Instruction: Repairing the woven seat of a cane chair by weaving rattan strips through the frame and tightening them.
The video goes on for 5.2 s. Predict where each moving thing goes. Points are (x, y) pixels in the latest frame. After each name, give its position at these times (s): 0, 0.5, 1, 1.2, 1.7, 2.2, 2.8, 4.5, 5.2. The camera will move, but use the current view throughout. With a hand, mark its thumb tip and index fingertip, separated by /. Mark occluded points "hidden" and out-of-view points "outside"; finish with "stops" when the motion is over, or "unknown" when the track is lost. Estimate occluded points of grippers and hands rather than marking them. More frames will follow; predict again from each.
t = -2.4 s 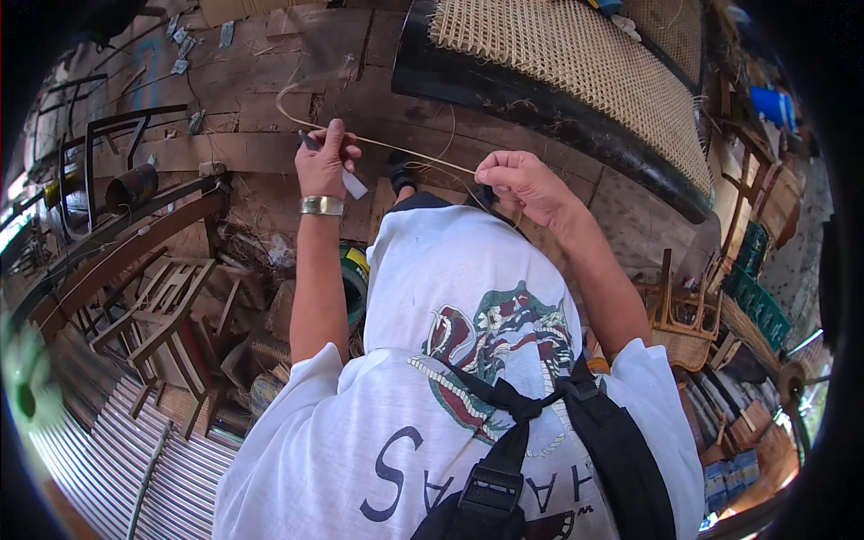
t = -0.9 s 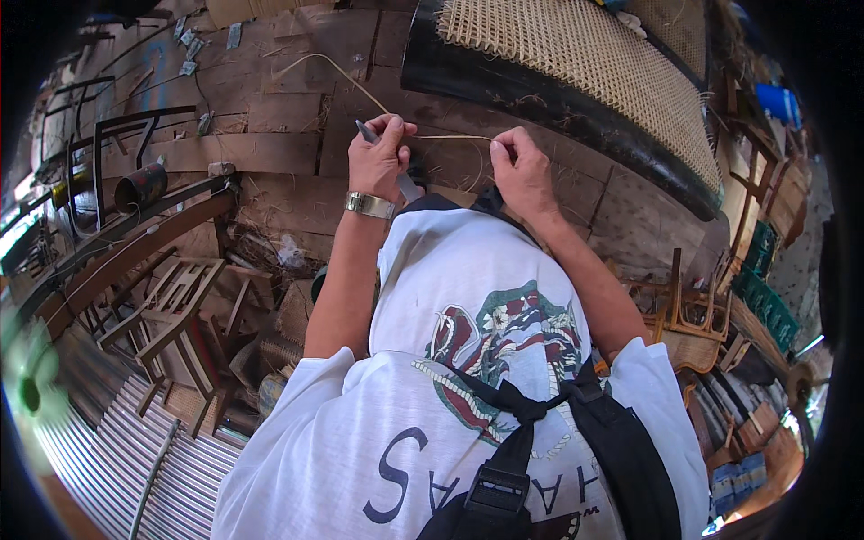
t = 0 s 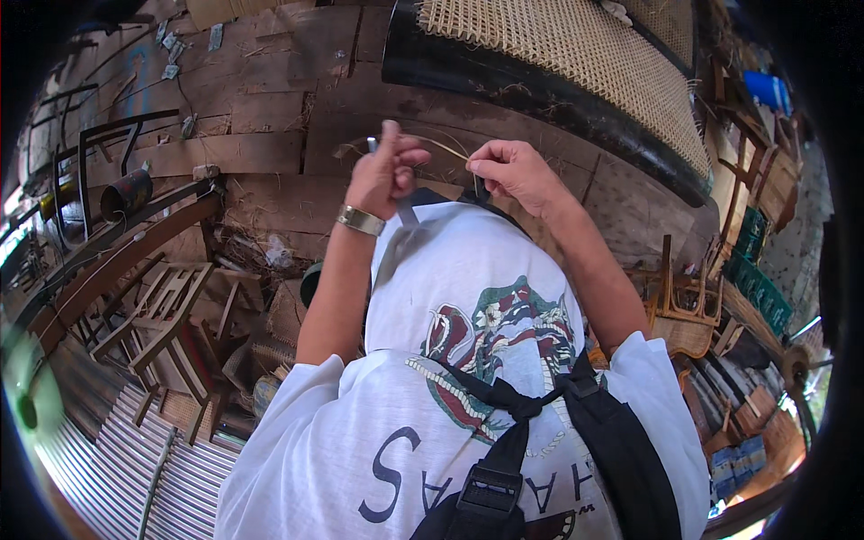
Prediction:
thin rattan strip: (439, 144) (450, 156) (428, 148) (422, 150) (407, 144) (405, 157) (448, 150) (439, 144) (448, 177)
small knife: (390, 182) (413, 179) (368, 167) (360, 170) (322, 173) (327, 173) (421, 184) (397, 162) (410, 133)
left hand: (390, 123)/(414, 145) (436, 143)/(425, 136) (393, 131)/(366, 122) (386, 130)/(347, 124) (332, 126)/(331, 125) (314, 116)/(335, 127) (447, 147)/(452, 151) (419, 158)/(424, 158) (424, 150)/(417, 145)
right hand: (471, 167)/(468, 168) (464, 170)/(462, 172) (485, 167)/(480, 171) (483, 175)/(479, 177) (501, 176)/(495, 175) (501, 181)/(498, 185) (475, 171)/(474, 175) (487, 178)/(476, 168) (475, 189)/(471, 196)

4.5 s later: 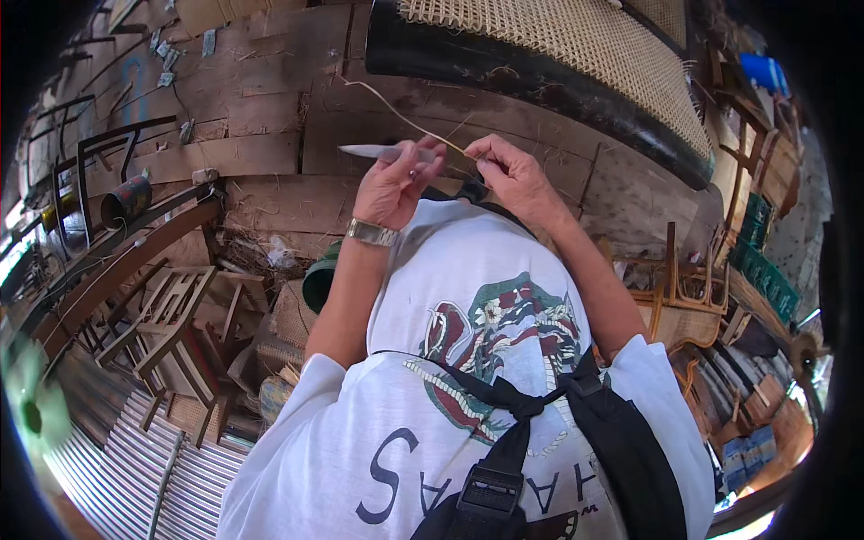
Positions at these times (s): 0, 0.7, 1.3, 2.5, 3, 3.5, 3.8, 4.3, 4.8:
thin rattan strip: (429, 132) (441, 166) (397, 175) (460, 137) (413, 122) (540, 151) (482, 140) (513, 146) (552, 168)
small knife: (387, 153) (402, 125) (328, 163) (418, 123) (127, 170) (174, 115) (475, 100) (393, 117) (402, 135)
left hand: (410, 148)/(415, 147) (417, 141)/(409, 137) (337, 187)/(330, 173) (441, 125)/(451, 131) (117, 143)/(122, 142) (169, 100)/(169, 88) (462, 121)/(469, 126) (397, 141)/(388, 143) (409, 157)/(396, 160)
right hand: (480, 165)/(469, 155) (468, 177)/(464, 184) (464, 169)/(465, 171) (481, 154)/(471, 146) (618, 182)/(619, 186) (611, 173)/(612, 177) (511, 146)/(510, 145) (631, 174)/(635, 179) (665, 197)/(671, 206)

